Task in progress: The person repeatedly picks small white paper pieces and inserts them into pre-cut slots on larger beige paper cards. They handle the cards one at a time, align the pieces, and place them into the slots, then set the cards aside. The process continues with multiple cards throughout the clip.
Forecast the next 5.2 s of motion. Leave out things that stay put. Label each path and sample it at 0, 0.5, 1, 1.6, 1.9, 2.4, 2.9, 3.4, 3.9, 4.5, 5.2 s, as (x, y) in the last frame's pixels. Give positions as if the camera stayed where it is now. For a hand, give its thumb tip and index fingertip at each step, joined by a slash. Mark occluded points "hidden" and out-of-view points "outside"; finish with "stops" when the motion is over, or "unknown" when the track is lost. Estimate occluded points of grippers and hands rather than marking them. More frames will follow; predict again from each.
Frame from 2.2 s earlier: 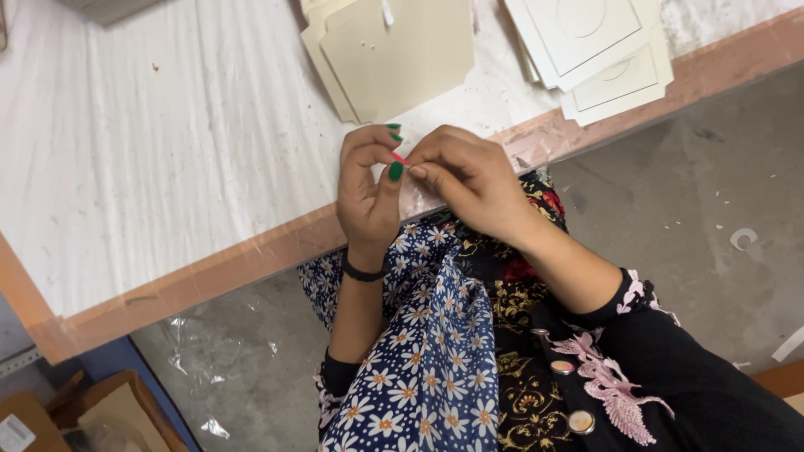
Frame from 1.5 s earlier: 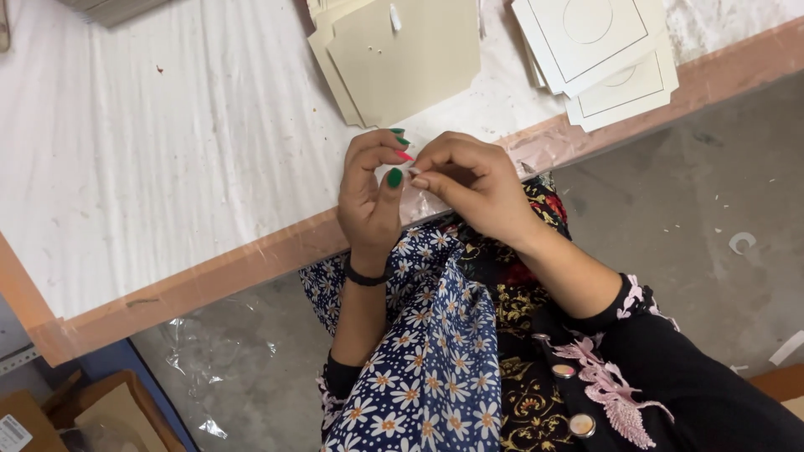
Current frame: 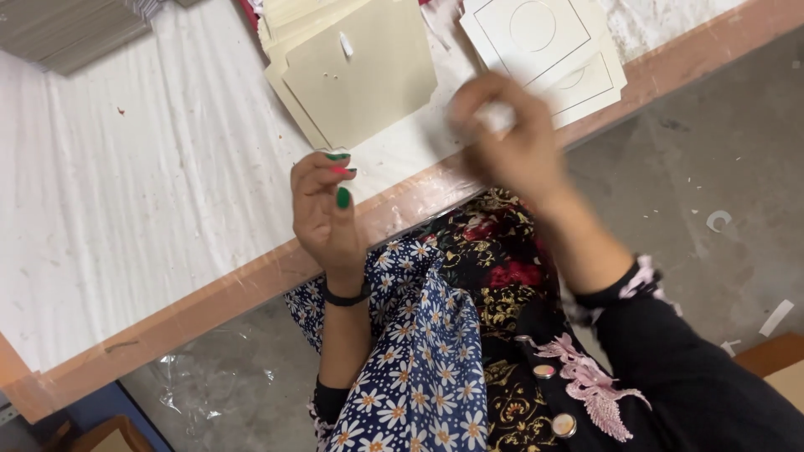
beige card with printed frame and circle: (531, 25) (530, 43) (530, 55) (405, 190) (399, 193) (399, 185) (402, 190) (405, 186) (417, 184) (365, 179) (368, 175)
small white strip: hidden hidden hidden hidden (405, 190) (397, 194) (413, 173) (412, 171) (409, 193) (405, 218) (389, 212)
left hand: (349, 188)/(348, 176) (346, 183)/(348, 170) (342, 184)/(344, 169) (374, 187)/(349, 164) (382, 192)/(384, 178) (379, 194)/(372, 191) (386, 194)/(380, 179) (389, 195)/(383, 183) (401, 211)/(416, 209) (405, 217)/(386, 210) (375, 211)/(364, 210)

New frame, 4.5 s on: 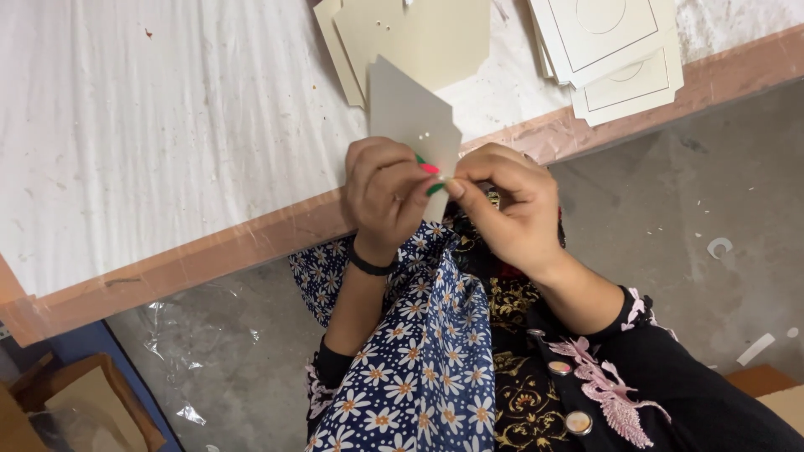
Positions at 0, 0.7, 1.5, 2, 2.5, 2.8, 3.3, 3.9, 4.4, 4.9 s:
beige card with printed frame and circle: (412, 128) (413, 126) (414, 126) (392, 137) (404, 150) (439, 67) (415, 42) stops
small white strip: (442, 180) (424, 172) (433, 179) (442, 187) (423, 91) (405, 4) stops
left hand: (445, 177)/(424, 167) (414, 166)/(401, 164) (435, 178)/(417, 174) (433, 181)/(415, 181) (433, 181)/(425, 178) (439, 178)/(428, 158) (433, 179)/(422, 157) (430, 180)/(417, 157) (433, 180)/(421, 159) (436, 180)/(423, 158)
right hand: (453, 183)/(454, 182) (449, 176)/(443, 167) (453, 181)/(445, 176) (441, 200)/(440, 181) (456, 177)/(451, 172) (478, 31)/(481, 23) outside outside outside outside

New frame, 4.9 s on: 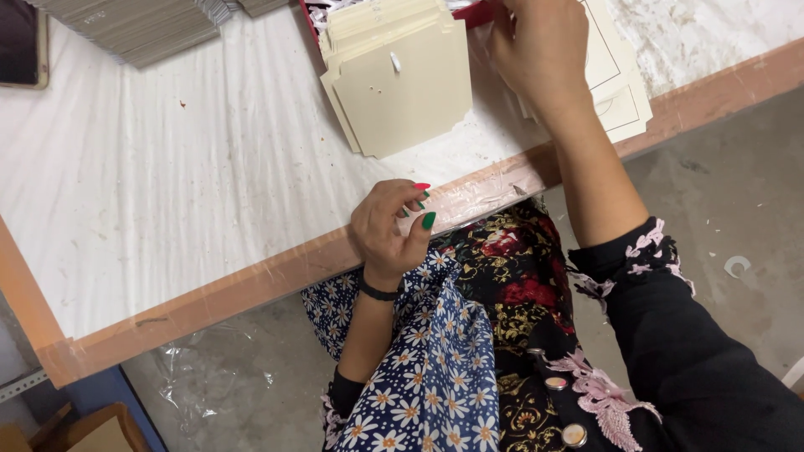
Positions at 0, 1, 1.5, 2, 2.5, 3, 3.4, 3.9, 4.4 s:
small white strip: hidden (450, 179) (457, 179) (443, 193) (441, 195) (438, 196) (436, 197) (432, 195) (428, 192)
left hand: (431, 208)/(419, 190) (434, 188)/(435, 183) (420, 190)/(426, 182) (444, 196)/(429, 169) (432, 196)/(432, 184) (429, 197)/(432, 186) (431, 200)/(430, 187) (426, 196)/(426, 182) (419, 194)/(420, 182)
right hand: (504, 11)/(494, 2) (458, 183)/(446, 171) (465, 169)/(460, 173) (454, 200)/(447, 193) (436, 210)/(433, 184) (436, 205)/(434, 195) (432, 205)/(433, 190) (431, 206)/(427, 190) (438, 196)/(434, 188)

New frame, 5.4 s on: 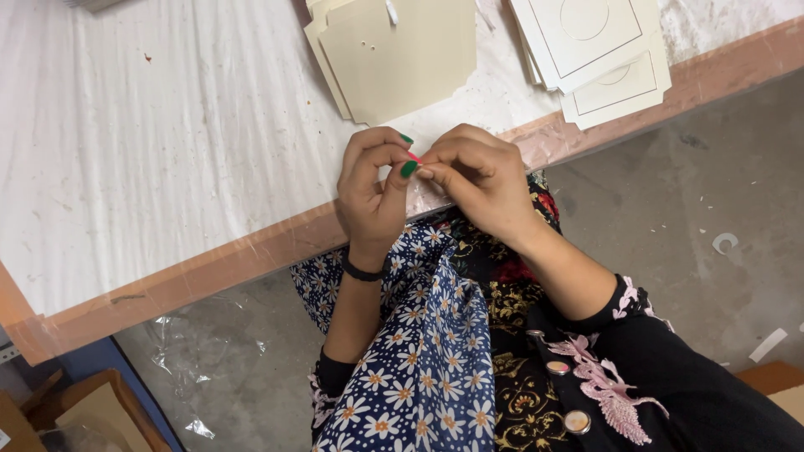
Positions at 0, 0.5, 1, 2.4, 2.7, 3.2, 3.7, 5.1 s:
beige card with printed frame and circle: (584, 16) hidden hidden (463, 132) (459, 152) (462, 156) (467, 163) (426, 212)
small white strip: (420, 166) hidden hidden (441, 162) (451, 146) (450, 149) hidden hidden
left hand: (414, 161)/(409, 154) (391, 159)/(395, 149) (395, 168)/(394, 147) (428, 164)/(421, 147) (426, 165)/(423, 141) (429, 166)/(431, 151) (457, 195)/(455, 188) (422, 263)/(411, 252)

